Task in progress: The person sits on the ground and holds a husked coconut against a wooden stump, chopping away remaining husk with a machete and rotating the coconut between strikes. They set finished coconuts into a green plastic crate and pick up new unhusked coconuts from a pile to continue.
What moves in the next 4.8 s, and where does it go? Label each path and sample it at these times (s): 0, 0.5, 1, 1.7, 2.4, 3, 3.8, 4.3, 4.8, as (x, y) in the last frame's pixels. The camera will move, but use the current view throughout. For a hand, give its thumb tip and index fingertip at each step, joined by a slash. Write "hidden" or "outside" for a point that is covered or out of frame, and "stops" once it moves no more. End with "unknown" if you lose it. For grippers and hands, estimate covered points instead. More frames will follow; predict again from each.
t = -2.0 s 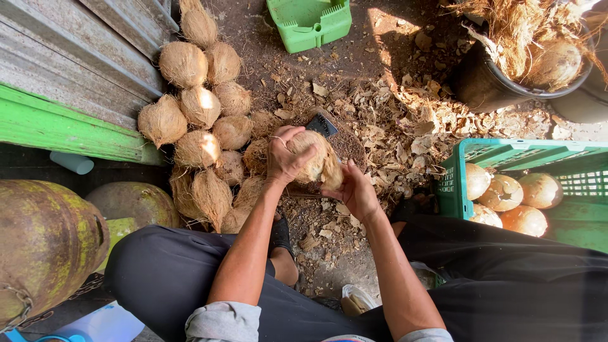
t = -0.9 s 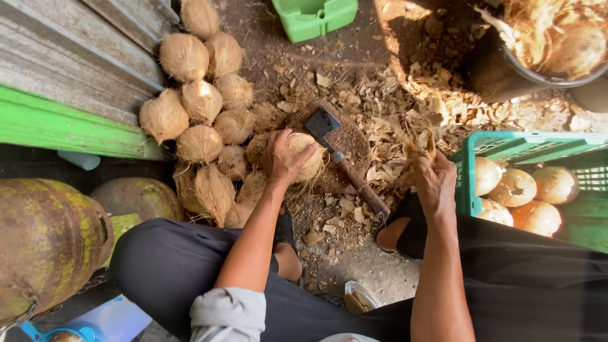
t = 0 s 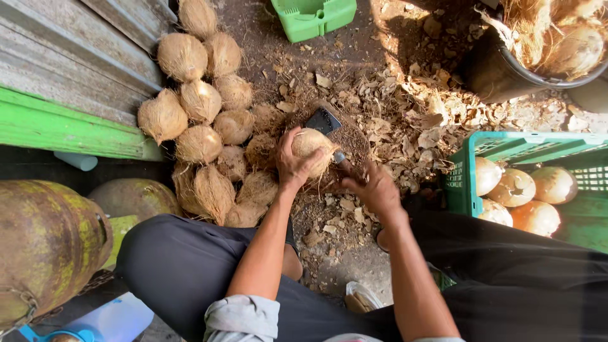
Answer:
wooden-handled machete: (343, 162) (372, 152) (366, 187) (360, 184) (404, 162) (363, 163) (351, 167) stops
left hand: (322, 147)/(300, 127) (310, 133)/(298, 128) (312, 128)/(302, 134) (318, 128)/(312, 131) (319, 128)/(313, 130) (303, 134)/(303, 129) (280, 130)/(287, 130) (292, 133)/(296, 131) (306, 132)/(303, 133)
right hand: (350, 181)/(370, 153) (373, 173)/(385, 165) (353, 202)/(356, 197) (350, 187)/(354, 203) (371, 173)/(372, 193) (353, 180)/(365, 184) (482, 260)/(499, 246) (494, 271)/(499, 259) (356, 183)/(375, 161)

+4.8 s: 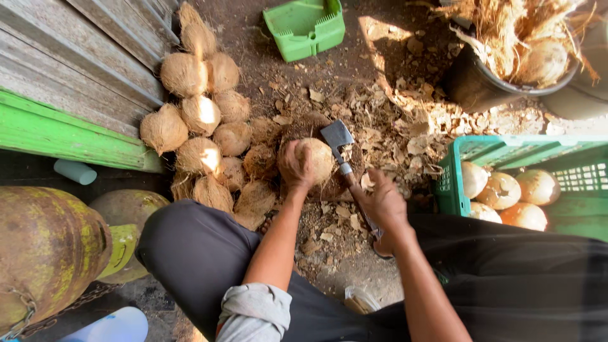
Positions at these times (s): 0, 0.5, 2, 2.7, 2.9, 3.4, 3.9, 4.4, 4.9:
wooden-handled machete: (349, 175) (360, 177) (359, 176) (353, 184) (362, 170) (359, 170) (339, 176) (346, 198) (345, 198)
right hand: (354, 188)/(371, 168) (351, 196)/(354, 193) (349, 187)/(355, 201) (343, 191)/(346, 200) (351, 186)/(354, 201) (342, 181)/(345, 195) (328, 182)/(338, 199) (336, 204)/(346, 222) (334, 205)/(345, 219)

